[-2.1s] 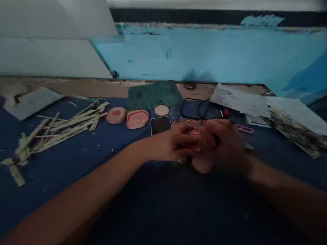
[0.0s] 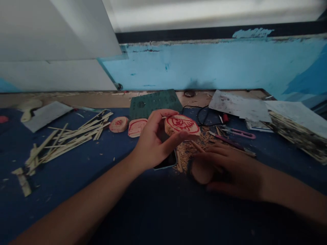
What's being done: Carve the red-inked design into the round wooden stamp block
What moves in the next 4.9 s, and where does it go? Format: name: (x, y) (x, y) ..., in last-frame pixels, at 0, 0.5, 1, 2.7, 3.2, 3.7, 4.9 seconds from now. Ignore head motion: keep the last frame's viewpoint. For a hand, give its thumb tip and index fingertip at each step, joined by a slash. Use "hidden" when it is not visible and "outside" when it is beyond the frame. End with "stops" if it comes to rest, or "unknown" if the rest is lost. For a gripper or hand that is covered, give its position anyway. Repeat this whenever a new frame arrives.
round wooden stamp block with red design: (182, 127) (177, 122) (175, 121) (195, 158) (193, 154) (191, 156) (194, 156)
plain round wooden slice: (201, 170) (204, 160) (209, 148) (201, 173) stops
wooden-handled carving tool: (200, 149) (199, 143) (210, 131) (215, 174) hidden hidden hidden
left hand: (190, 133)/(177, 116) (185, 125)/(169, 112) (177, 121)/(168, 111) (198, 181)/(206, 152) (198, 170)/(210, 148) (200, 172)/(206, 157) (198, 172)/(209, 149)
right hand: (207, 182)/(193, 158) (214, 154)/(197, 150) (212, 156)/(206, 140) (258, 136)/(226, 166) (224, 135)/(220, 168) (235, 155)/(218, 190) (213, 158)/(230, 188)

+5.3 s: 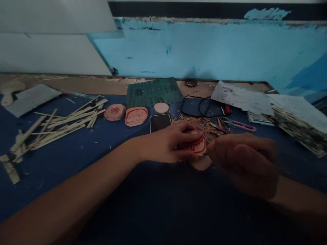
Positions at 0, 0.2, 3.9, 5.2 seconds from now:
round wooden stamp block with red design: (194, 145) (195, 144) (201, 143) (194, 148)
wooden-handled carving tool: hidden hidden (247, 165) (232, 127)
left hand: (198, 159)/(210, 139) (199, 160)/(211, 144) (212, 143)/(205, 146) unknown
right hand: (232, 144)/(238, 177) (224, 143)/(233, 174) (233, 184)/(215, 167) (212, 119)/(226, 148)

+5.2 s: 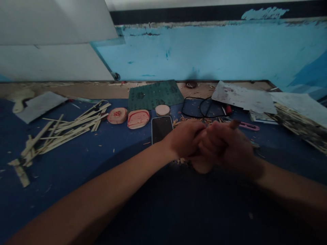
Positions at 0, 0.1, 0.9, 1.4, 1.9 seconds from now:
wooden-handled carving tool: (232, 126) (233, 121) (252, 120) (239, 128) (249, 137)
right hand: (212, 119)/(227, 148) (214, 113)/(230, 140) (219, 111)/(244, 141) (215, 115)/(231, 148) (213, 129)/(231, 161)

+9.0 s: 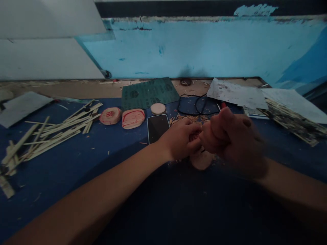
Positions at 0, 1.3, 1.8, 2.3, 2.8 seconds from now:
wooden-handled carving tool: (242, 122) (236, 126) (247, 130) (243, 130) (238, 131)
right hand: (217, 109)/(230, 146) (208, 111)/(218, 142) (220, 114)/(228, 153) unknown

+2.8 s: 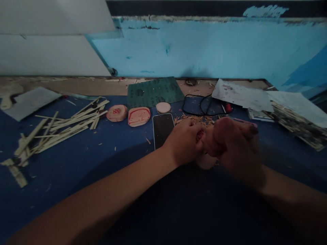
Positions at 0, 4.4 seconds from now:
round wooden stamp block with red design: (200, 138) (193, 131)
wooden-handled carving tool: (247, 131) (224, 152)
left hand: (205, 136)/(204, 139) (194, 132)/(193, 122)
right hand: (216, 116)/(225, 150) (225, 146)/(220, 141)

